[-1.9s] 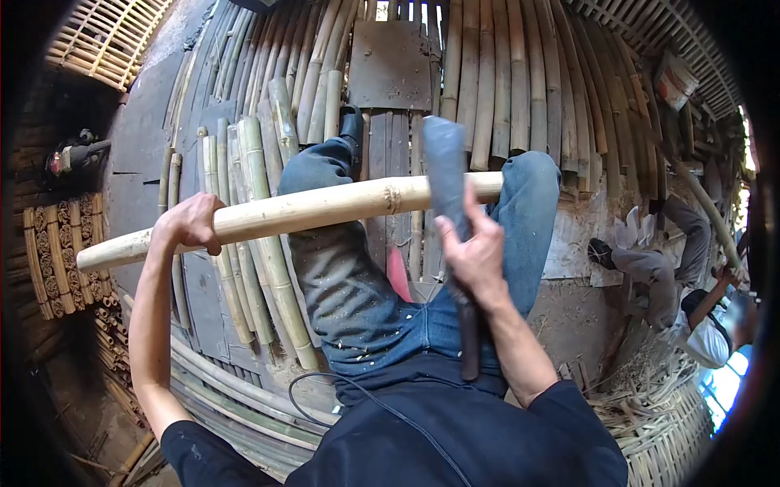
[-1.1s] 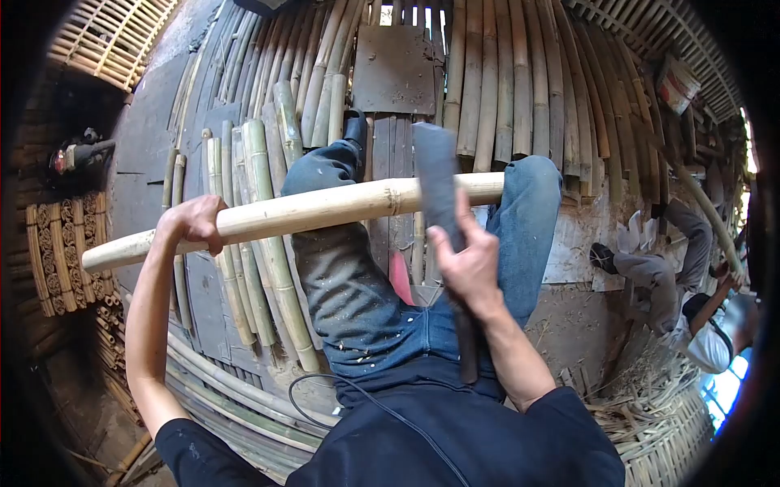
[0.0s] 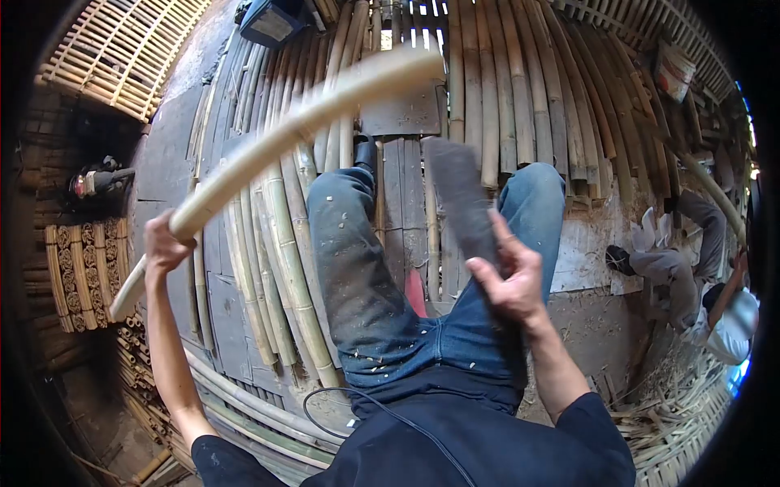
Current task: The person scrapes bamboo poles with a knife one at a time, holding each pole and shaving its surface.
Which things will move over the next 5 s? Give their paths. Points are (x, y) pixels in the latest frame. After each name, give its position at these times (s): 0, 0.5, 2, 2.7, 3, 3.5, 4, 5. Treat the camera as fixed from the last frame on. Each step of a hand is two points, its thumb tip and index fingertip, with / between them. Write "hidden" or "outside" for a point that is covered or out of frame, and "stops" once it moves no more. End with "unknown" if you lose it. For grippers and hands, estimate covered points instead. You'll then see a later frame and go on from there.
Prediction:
broad-bladed machete knife: (472, 225) (496, 234) (476, 259) (496, 253) (494, 246) (489, 245) (490, 242) (495, 249)
pale scraped bamboo pole: (250, 158) (120, 186) (128, 212) (284, 213) (310, 180) (327, 155) stops
pale bamboo pole with rough node: (489, 97) (489, 97) (489, 97) (489, 97) (489, 97) (489, 97) (489, 97) (422, 80)
left hand: (190, 236)/(184, 218) (55, 236)/(60, 226) (59, 287)/(74, 310) (285, 261)/(262, 257) (308, 276)/(289, 271) (310, 247)/(296, 243) (471, 160)/(456, 144) (359, 216)/(350, 202)
right hand: (468, 265)/(486, 211) (491, 253)/(509, 211) (476, 288)/(490, 239) (497, 283)/(510, 238) (498, 278)/(511, 237) (496, 276)/(507, 240) (498, 273)/(511, 242) (495, 279)/(516, 234)

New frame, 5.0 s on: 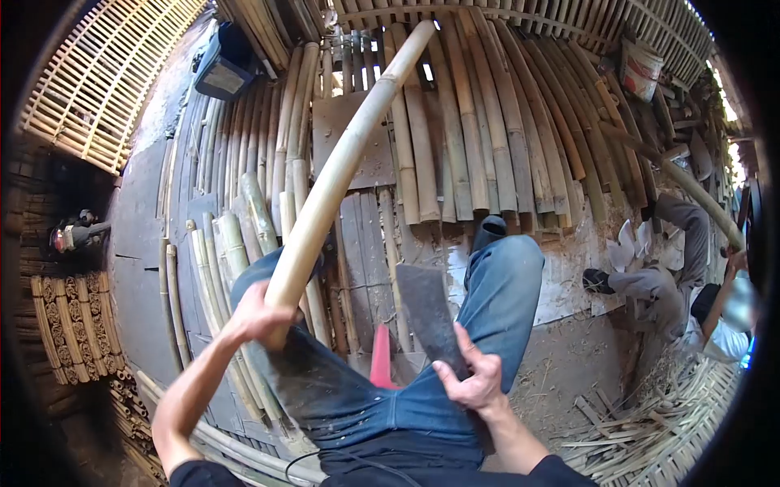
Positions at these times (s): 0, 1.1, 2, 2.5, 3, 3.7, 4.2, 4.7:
broad-bladed machete knife: (438, 337) (486, 350) (412, 343) (424, 334) (407, 350) (427, 334) (433, 326) (397, 344)
pale bamboo pole with rough node: (341, 168) (315, 339) (282, 379) (300, 373) (286, 378) (293, 379) (292, 363) (316, 364)
left hand: (299, 313)/(292, 294) (245, 379)/(233, 347) (239, 392)/(230, 365) (274, 398)/(263, 363) (245, 400)/(242, 364) (236, 402)/(218, 384) (232, 397)/(218, 379) (263, 394)/(249, 372)
right hand: (439, 366)/(459, 321) (472, 379)/(506, 337) (406, 361)/(422, 318) (415, 352)/(437, 309) (403, 367)/(416, 324) (414, 343)/(434, 301) (423, 344)/(446, 297) (395, 366)/(412, 318)

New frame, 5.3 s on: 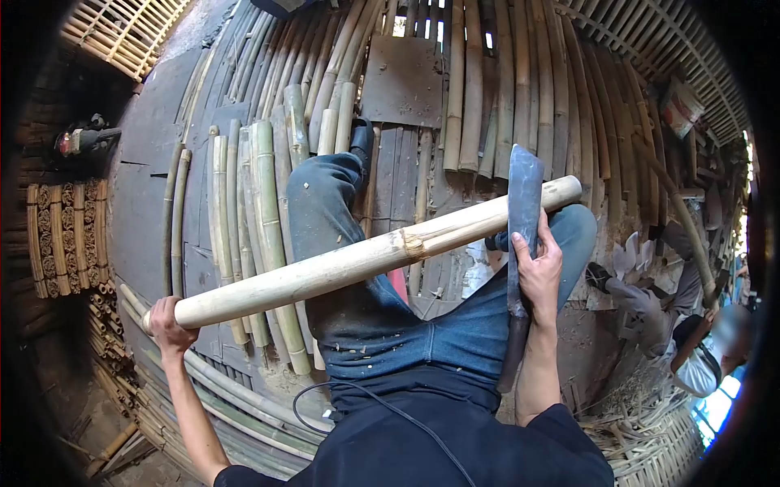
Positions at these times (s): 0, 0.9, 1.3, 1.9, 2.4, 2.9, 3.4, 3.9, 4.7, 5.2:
broad-bladed machete knife: (523, 237) (442, 248) (468, 235) (382, 277) (387, 268) (494, 213) (498, 217) (516, 212) (399, 247) (448, 218)
pale bamboo pole with rough node: (380, 253) (387, 256) (401, 242) (401, 248) (401, 249) (400, 224) (400, 229) (393, 231) (394, 238) (397, 219)
left hand: (196, 314)/(183, 299) (210, 314)/(198, 305) (215, 319)/(204, 309) (211, 313)/(198, 304) (216, 317)/(201, 308) (218, 332)/(209, 320) (213, 326)/(204, 312) (208, 326)/(200, 312) (210, 325)/(202, 309) (214, 331)/(208, 313)
right hand: (515, 234)/(537, 207) (446, 268)/(469, 218) (470, 249)/(496, 206) (401, 296)/(408, 244) (399, 301)/(405, 248) (480, 225)/(506, 182) (484, 226)/(512, 183) (503, 214)/(533, 180) (408, 277)/(418, 225) (449, 240)/(474, 190)

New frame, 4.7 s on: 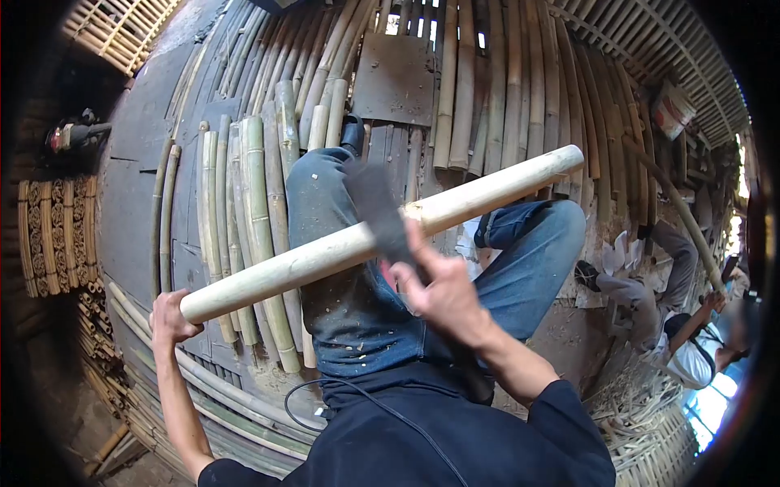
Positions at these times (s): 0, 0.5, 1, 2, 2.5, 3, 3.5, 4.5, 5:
broad-bladed machete knife: (392, 241) (442, 212) (497, 195) (527, 211) (514, 206) (422, 220) (335, 263) (423, 213) (452, 204)
pale bamboo pole with rough node: (385, 234) (388, 216) (383, 218) (381, 226) (377, 226) (379, 214) (387, 205) (379, 210) (388, 201)
left hand: (200, 323)/(192, 306) (204, 329)/(197, 310) (200, 325)/(195, 303) (200, 284)/(189, 271) (197, 286)/(187, 272) (204, 293)/(196, 277) (214, 299)/(204, 287) (196, 296)/(189, 282) (205, 297)/(196, 282)
right hand: (402, 272)/(412, 220) (442, 234)/(468, 185) (480, 204)/(511, 164) (513, 204)/(544, 179) (501, 207)/(529, 176) (424, 245)/(448, 193) (359, 291)/(361, 241) (425, 236)/(453, 186) (442, 226)/(474, 176)

